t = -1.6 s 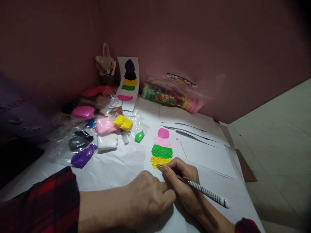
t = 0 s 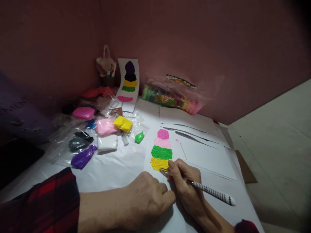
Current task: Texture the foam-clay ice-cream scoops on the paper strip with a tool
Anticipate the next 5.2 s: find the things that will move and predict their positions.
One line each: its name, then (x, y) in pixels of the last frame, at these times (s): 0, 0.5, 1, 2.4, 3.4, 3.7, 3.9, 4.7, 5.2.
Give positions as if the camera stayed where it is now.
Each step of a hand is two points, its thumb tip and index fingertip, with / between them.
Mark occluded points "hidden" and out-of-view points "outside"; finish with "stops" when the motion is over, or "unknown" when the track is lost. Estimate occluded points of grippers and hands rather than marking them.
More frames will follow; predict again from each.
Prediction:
right hand: (169, 162)/(177, 181) (170, 162)/(174, 181) (169, 161)/(174, 180) (167, 163)/(173, 181) (166, 163)/(171, 181) stops

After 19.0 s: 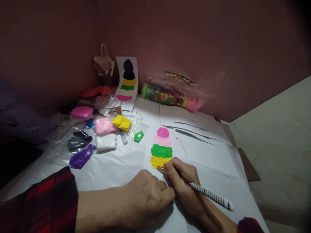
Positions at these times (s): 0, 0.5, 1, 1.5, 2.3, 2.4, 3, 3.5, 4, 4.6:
fork with black-and-white patterned handle: (195, 186) (197, 185) (206, 184) (204, 179) (199, 178) (202, 178) (196, 177) stops
right hand: (165, 162)/(168, 179) (166, 162)/(169, 178) (175, 158)/(177, 174) (179, 157)/(176, 175) (174, 158)/(175, 179) (176, 157)/(175, 177) (169, 159)/(173, 179) stops

